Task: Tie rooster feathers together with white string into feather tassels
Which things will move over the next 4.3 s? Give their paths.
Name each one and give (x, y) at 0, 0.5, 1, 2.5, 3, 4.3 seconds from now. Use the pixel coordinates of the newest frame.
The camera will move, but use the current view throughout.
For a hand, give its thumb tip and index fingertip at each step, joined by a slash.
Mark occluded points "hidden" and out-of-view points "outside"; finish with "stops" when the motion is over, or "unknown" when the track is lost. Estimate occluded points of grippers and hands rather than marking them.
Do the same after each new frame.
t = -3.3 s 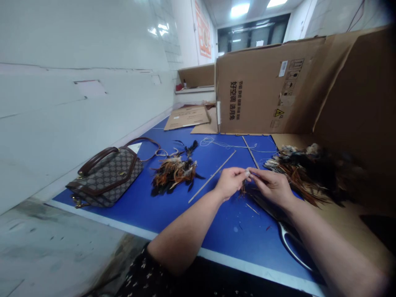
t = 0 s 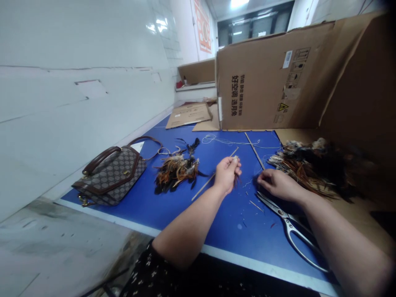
small brown feather bundle: (236, 167) (247, 177) (246, 179) (244, 177) (247, 180) (246, 180)
left hand: (239, 157)/(238, 161) (252, 166)/(250, 172) (254, 168)/(248, 172) (249, 165)/(248, 171) (255, 169)/(251, 173) (255, 170)/(251, 177)
right hand: (260, 181)/(260, 184) (256, 170)/(255, 169) (257, 170)/(256, 167) (259, 165)/(260, 168) (255, 171)/(254, 173) (254, 175)/(249, 168)

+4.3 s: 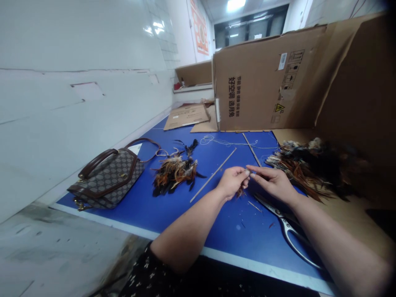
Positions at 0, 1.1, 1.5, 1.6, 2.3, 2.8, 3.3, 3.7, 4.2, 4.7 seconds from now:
left hand: (252, 171)/(249, 177) (250, 172)/(252, 176) (251, 170)/(251, 177) (252, 171)/(251, 179) (250, 167)/(251, 168) (252, 170)/(254, 168) (250, 168)/(250, 170) (251, 170)/(252, 169) (250, 167)/(249, 168) (250, 167)/(249, 172)
right hand: (252, 176)/(246, 168) (257, 169)/(253, 167) (252, 175)/(246, 167) (252, 175)/(246, 168) (254, 170)/(251, 171) (252, 173)/(252, 173) (252, 172)/(254, 174) (250, 172)/(252, 174) (249, 174)/(248, 172) (253, 173)/(247, 165)

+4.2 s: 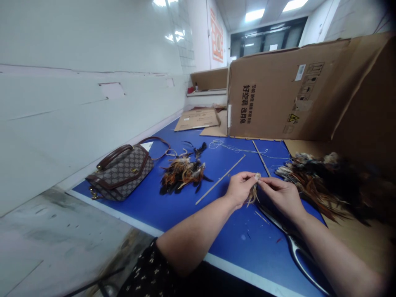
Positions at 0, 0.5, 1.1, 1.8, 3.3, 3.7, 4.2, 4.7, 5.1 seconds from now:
small brown feather bundle: (254, 188) (253, 186) (252, 190) (251, 190) (239, 167) (238, 175) (234, 172) (236, 168) (240, 171)
short white string: hidden hidden hidden hidden (277, 170) (277, 170) (276, 176) (270, 177) (258, 194)
left hand: (261, 176)/(259, 177) (261, 176)/(259, 181) (261, 183)/(259, 187) (262, 182)/(259, 185) (239, 157)/(236, 158) (244, 163)/(242, 164) (237, 160)/(236, 161) (237, 161)/(237, 162) (243, 167)/(246, 169)
right hand: (259, 183)/(257, 181) (263, 183)/(257, 174) (262, 184)/(258, 181) (263, 184)/(257, 177) (266, 181)/(263, 172) (264, 186)/(260, 180) (276, 179)/(276, 178) (271, 180)/(269, 179) (261, 203)/(261, 203)

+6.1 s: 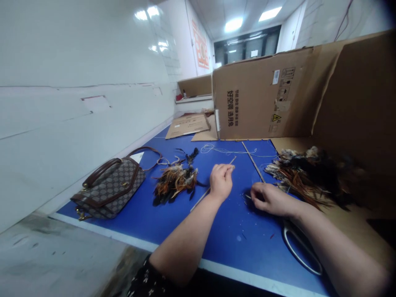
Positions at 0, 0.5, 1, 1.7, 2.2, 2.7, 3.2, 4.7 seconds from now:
small brown feather bundle: (229, 172) (243, 184) (244, 187) (243, 185) (239, 182) (235, 178) (230, 174) (243, 183)
short white string: (249, 194) (251, 177) (248, 182) (247, 181) (246, 182) (258, 175) (253, 190) (259, 174)
left hand: (232, 169)/(236, 170) (245, 174)/(247, 175) (249, 178)/(250, 179) (244, 174)/(244, 178) (241, 171)/(241, 174) unknown
right hand: (256, 201)/(256, 203) (253, 179)/(255, 179) (249, 183)/(250, 183) (250, 184)/(249, 183) (251, 184)/(250, 187) (261, 178)/(257, 177) (259, 191)/(257, 193) (259, 179)/(255, 169)

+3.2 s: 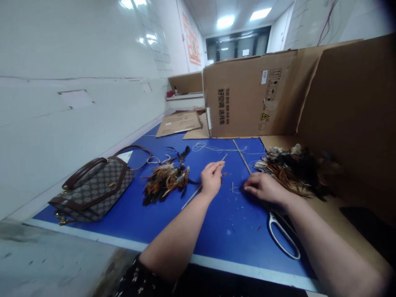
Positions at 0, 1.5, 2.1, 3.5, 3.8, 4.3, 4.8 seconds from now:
small brown feather bundle: (220, 171) (232, 179) (231, 182) (233, 185) (232, 185) (234, 188) (231, 183)
short white string: (242, 186) (246, 170) (241, 178) (243, 180) (241, 179) (241, 180) (238, 176)
left hand: (222, 165)/(225, 162) (236, 172)/(238, 176) (239, 174)/(239, 176) (242, 180)/(241, 182) (241, 181)/(238, 185) (244, 183)/(241, 186) (240, 176)/(237, 180)
right hand: (247, 187)/(246, 188) (247, 175)/(243, 166) (245, 177)/(241, 173) (245, 176)/(240, 168) (242, 179)/(239, 172) (242, 178)/(242, 182) (242, 178)/(236, 172)

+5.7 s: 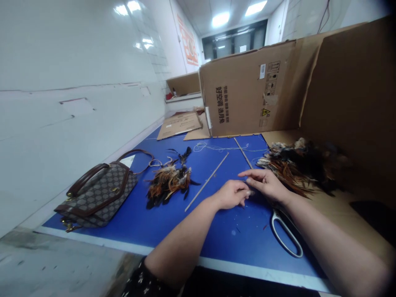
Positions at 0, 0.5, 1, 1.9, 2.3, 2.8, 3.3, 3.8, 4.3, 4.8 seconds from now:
small brown feather bundle: (246, 194) (238, 187) (235, 183) (239, 177) (236, 177) (239, 181) (240, 176) (236, 177) (233, 175) (235, 180)
short white string: (247, 184) (247, 175) (244, 173) hidden hidden hidden hidden hidden hidden hidden
left hand: (253, 192)/(248, 197) (246, 177)/(247, 181) (242, 173)/(242, 177) (241, 174)/(241, 178) (239, 172)/(238, 177) (239, 181)/(241, 186) (239, 173)/(240, 177) (240, 173)/(237, 177) (237, 170)/(238, 173) (239, 172)/(241, 172)
right hand: (246, 180)/(239, 176) (250, 171)/(247, 172) (248, 173)/(247, 176) (243, 181)/(245, 186) (241, 182)/(242, 187) (246, 183)/(247, 188) (241, 178)/(244, 184) (239, 181)/(240, 187) (243, 178)/(243, 174) (238, 179)/(237, 179)

